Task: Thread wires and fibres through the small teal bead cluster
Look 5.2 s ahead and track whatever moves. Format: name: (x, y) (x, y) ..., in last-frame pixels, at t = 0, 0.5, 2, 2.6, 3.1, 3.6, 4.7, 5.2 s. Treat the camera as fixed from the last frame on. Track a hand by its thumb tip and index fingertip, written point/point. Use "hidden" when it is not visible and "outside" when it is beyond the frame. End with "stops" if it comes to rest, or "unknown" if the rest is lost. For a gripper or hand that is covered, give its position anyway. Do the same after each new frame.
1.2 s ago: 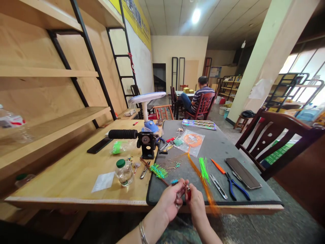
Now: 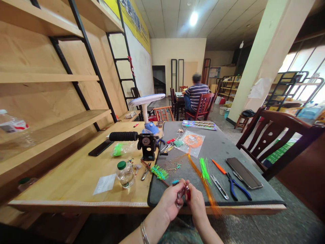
teal bead cluster: (175, 182) (176, 182) (175, 184) (176, 187) (174, 187) (172, 187) (165, 187) (156, 191)
red lighter: (188, 194) (188, 194) hidden (220, 176) stops
thin green-tipped wire strand: hidden hidden (181, 179) (178, 181) (176, 179) (174, 179) (168, 180) (159, 184)
left hand: (184, 180)/(186, 182) (184, 180)/(185, 182) (183, 183)/(184, 185) (185, 191)/(184, 190) (183, 189)/(182, 188) (181, 188)/(181, 188) (174, 188)/(173, 188) (165, 192)/(165, 191)
right hand: (189, 182)/(187, 197) (189, 183)/(187, 197) (210, 173)/(209, 177) (211, 181)/(210, 180) (199, 181)/(199, 180) (198, 178)/(196, 175) (196, 198)/(191, 198) (187, 208)/(180, 204)

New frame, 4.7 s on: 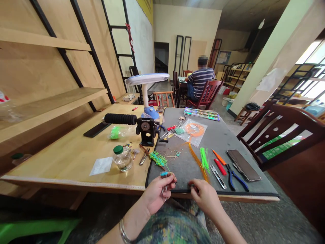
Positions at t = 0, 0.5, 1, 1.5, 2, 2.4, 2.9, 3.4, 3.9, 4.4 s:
teal bead cluster: (165, 174) (155, 178) (155, 178) (165, 171) (169, 165) stops
thin green-tipped wire strand: (168, 168) (158, 171) (157, 171) (169, 167) (174, 162) hidden hidden hidden hidden hidden
left hand: (174, 176)/(173, 176) (164, 179)/(164, 178) (164, 179)/(164, 179) (175, 173)/(173, 173) (179, 168)/(177, 167) stops
right hand: (194, 186)/(189, 185) (184, 195)/(178, 190) (180, 192)/(178, 193) (181, 179)/(181, 184) (178, 173)/(180, 178) (177, 173)/(178, 177) stops

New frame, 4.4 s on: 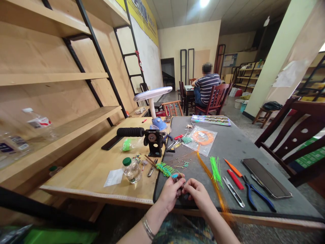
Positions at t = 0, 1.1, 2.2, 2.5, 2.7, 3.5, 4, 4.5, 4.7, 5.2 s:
teal bead cluster: (175, 176) (175, 176) (175, 176) (175, 176) (175, 176) (178, 166) (179, 163) (180, 161) stops
thin green-tipped wire strand: hidden hidden hidden hidden hidden (179, 161) (179, 156) (179, 155) (179, 153) (180, 151)
left hand: (186, 178)/(183, 177) (186, 178)/(184, 177) (186, 178)/(184, 177) (186, 178)/(185, 177) (186, 178)/(185, 177) (189, 168)/(186, 166) (189, 165)/(187, 163) (188, 163)/(187, 161) (188, 161)/(186, 159) (188, 160)/(187, 159)
right hand: (184, 185)/(186, 189) (184, 185)/(186, 189) (186, 186)/(187, 189) (185, 186)/(187, 189) (184, 184)/(187, 189) (187, 175)/(188, 178) (187, 170)/(189, 176) (187, 167)/(189, 172) (186, 171)/(186, 170) (188, 170)/(188, 170)

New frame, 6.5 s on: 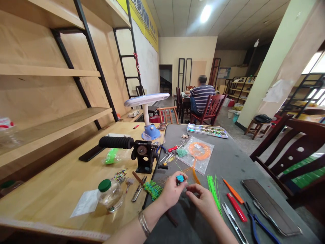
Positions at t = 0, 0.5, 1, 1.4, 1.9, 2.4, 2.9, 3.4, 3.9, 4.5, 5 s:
teal bead cluster: (180, 178) (182, 176) (183, 177) (189, 187) (189, 196) (191, 200) (192, 202) (192, 202) (191, 201) (190, 194) (194, 199)
red lighter: (237, 207) (237, 207) (237, 207) (237, 207) (237, 207) (237, 207) (237, 207) (237, 207) (237, 207) (232, 196) (211, 211)
thin green-tipped wire strand: (179, 167) (180, 165) (181, 166) (192, 173) (195, 180) hidden hidden hidden hidden hidden hidden
left hand: (187, 182)/(187, 179) (189, 180)/(189, 177) (190, 181)/(191, 178) (192, 192)/(196, 190) (187, 199)/(196, 201) (199, 201)/(202, 202) (199, 205)/(201, 206) (199, 204)/(201, 206) (198, 203)/(199, 206) (197, 197)/(198, 200) (201, 201)/(203, 204)
right hand: (187, 192)/(186, 190) (188, 189)/(187, 188) (188, 187)/(190, 192) (198, 174)/(194, 175) (198, 180)/(196, 183) (204, 199)/(200, 192) (205, 208)/(206, 194) (204, 208)/(203, 195) (212, 204)/(210, 194) (226, 197)/(224, 200) (211, 194)/(208, 214)

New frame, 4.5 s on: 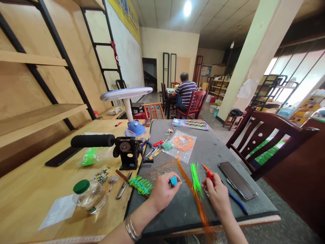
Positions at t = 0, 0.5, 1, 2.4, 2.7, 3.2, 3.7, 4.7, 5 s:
red lighter: (210, 177) (193, 191) (192, 192) (212, 189) stops
right hand: (205, 179)/(204, 181) (193, 178)/(190, 195) (191, 179)/(190, 196) (186, 181)/(185, 183) (187, 182)/(185, 178) (188, 178)/(189, 181) (182, 179)/(183, 184) (181, 183)/(182, 189) (180, 183)/(181, 191)

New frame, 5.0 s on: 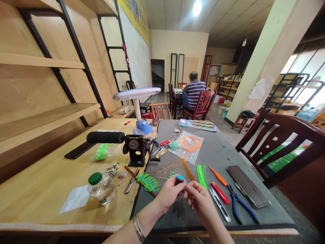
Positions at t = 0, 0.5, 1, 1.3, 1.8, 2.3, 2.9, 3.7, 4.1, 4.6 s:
teal bead cluster: (180, 178) (181, 180) (183, 183) (184, 184) (182, 184) (177, 176) (168, 164) (170, 159) (169, 158) (173, 168)
thin green-tipped wire strand: hidden hidden hidden hidden hidden hidden (182, 183) (179, 173) (179, 173) (181, 176)
left hand: (189, 183)/(185, 185) (187, 184)/(185, 187) (186, 186)/(184, 193) (186, 188)/(185, 194) (187, 187)/(187, 192) (183, 177)/(184, 179) (176, 165)/(176, 168) (178, 162)/(176, 164) (178, 160)/(176, 163) (180, 171)/(179, 173)
right hand: (187, 184)/(188, 192) (187, 183)/(188, 191) (188, 183)/(188, 187) (190, 181)/(190, 188) (189, 181)/(189, 188) (180, 188)/(183, 194) (181, 185)/(182, 193) (180, 177)/(179, 183) (180, 178)/(179, 184) (181, 176)/(183, 182)

